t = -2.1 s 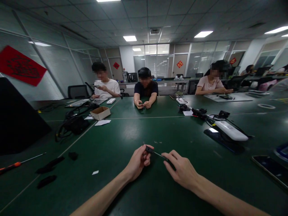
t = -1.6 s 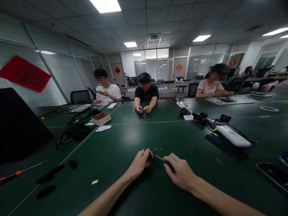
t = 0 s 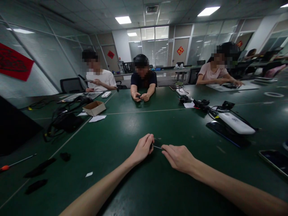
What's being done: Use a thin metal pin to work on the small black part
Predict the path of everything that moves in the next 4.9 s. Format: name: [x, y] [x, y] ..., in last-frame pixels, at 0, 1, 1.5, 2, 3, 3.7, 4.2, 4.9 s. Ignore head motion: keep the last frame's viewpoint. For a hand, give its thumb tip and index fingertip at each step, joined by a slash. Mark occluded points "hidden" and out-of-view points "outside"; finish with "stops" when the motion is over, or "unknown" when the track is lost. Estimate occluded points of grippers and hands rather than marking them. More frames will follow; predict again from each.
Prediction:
thin metal pin tool with black handle: [163, 149] [162, 146] [162, 148] [162, 146] [161, 146] [163, 142] [164, 141] [164, 146]
right hand: [165, 153]/[162, 149] [166, 150]/[162, 146] [164, 152]/[161, 148] [164, 152]/[161, 147] [164, 150]/[161, 146] [167, 144]/[163, 140] [167, 144]/[163, 141] [167, 148]/[164, 147]

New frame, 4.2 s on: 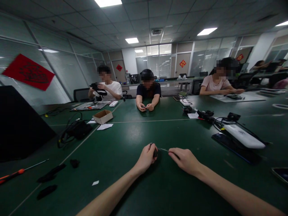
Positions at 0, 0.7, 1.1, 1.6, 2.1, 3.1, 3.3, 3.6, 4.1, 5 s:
small black plastic part: [155, 152] [155, 152] [156, 152] [155, 149] [155, 149] [152, 146] [152, 146] stops
thin metal pin tool with black handle: [169, 152] [169, 156] [169, 156] [169, 157] [169, 158] [171, 153] [170, 155] stops
right hand: [172, 154]/[168, 152] [172, 159]/[169, 158] [172, 159]/[170, 158] [172, 159]/[169, 158] [172, 162]/[169, 158] [173, 154]/[171, 154] [172, 158]/[170, 158] stops

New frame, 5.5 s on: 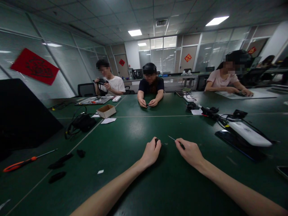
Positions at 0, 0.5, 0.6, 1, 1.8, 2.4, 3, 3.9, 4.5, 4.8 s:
thin metal pin tool with black handle: [177, 142] [175, 145] [176, 145] [177, 143] [173, 150] [171, 153] [171, 153] [172, 154] [172, 153] [175, 143]
left hand: [160, 140]/[160, 145] [165, 144]/[163, 139] [165, 143]/[165, 139] [164, 144]/[163, 139] [157, 138]/[159, 144] [162, 141]/[161, 148] [161, 141]/[162, 150] [161, 143]/[160, 150] [161, 141]/[161, 148] [163, 143]/[164, 152]
right hand: [178, 144]/[176, 143] [176, 146]/[174, 146] [176, 147]/[174, 146] [175, 148]/[175, 144] [174, 153]/[173, 152] [174, 156]/[171, 154] [174, 156]/[171, 154] [174, 156]/[172, 156] [173, 156]/[173, 156] [176, 145]/[174, 146]

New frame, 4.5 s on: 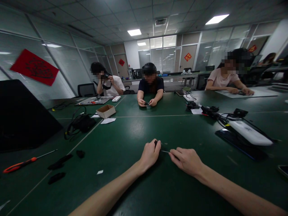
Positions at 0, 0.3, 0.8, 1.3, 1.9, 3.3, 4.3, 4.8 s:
thin metal pin tool with black handle: [171, 152] [174, 142] [171, 152] stops
right hand: [172, 156]/[172, 156] [175, 144]/[173, 146] [172, 154]/[171, 155] [173, 157]/[171, 155] [173, 154]/[171, 154] stops

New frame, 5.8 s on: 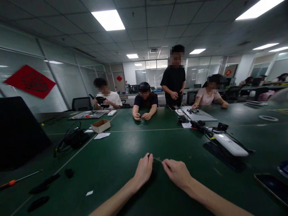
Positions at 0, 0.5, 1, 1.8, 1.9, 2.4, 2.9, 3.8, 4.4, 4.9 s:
right hand: [166, 163]/[165, 165] [164, 167]/[164, 169] [163, 167]/[163, 169] [163, 168]/[163, 169] [163, 168]/[163, 169] [163, 167]/[163, 169] [163, 166]/[163, 167] [163, 167]/[164, 169] [164, 168]/[164, 169] [166, 159]/[165, 161]

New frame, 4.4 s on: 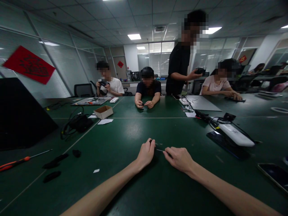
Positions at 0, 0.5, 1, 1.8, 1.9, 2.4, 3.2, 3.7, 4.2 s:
small black plastic part: [152, 143] [151, 143] [151, 143] [157, 149] [160, 152] [161, 152] [160, 149] stops
thin metal pin tool with black handle: [165, 151] [168, 144] [168, 145] [168, 148] [168, 149] [167, 150] stops
left hand: [154, 140]/[156, 147] [155, 142]/[157, 150] [156, 142]/[155, 148] [162, 152]/[159, 146] [163, 157]/[161, 147] [165, 156]/[163, 150] [159, 148]/[162, 148] [162, 151]/[162, 147] [162, 150]/[163, 146]
right hand: [167, 153]/[166, 155] [169, 145]/[168, 147] [169, 147]/[167, 149] [169, 151]/[168, 151] [167, 155]/[166, 150] [167, 153]/[166, 149] [167, 152]/[167, 153] stops

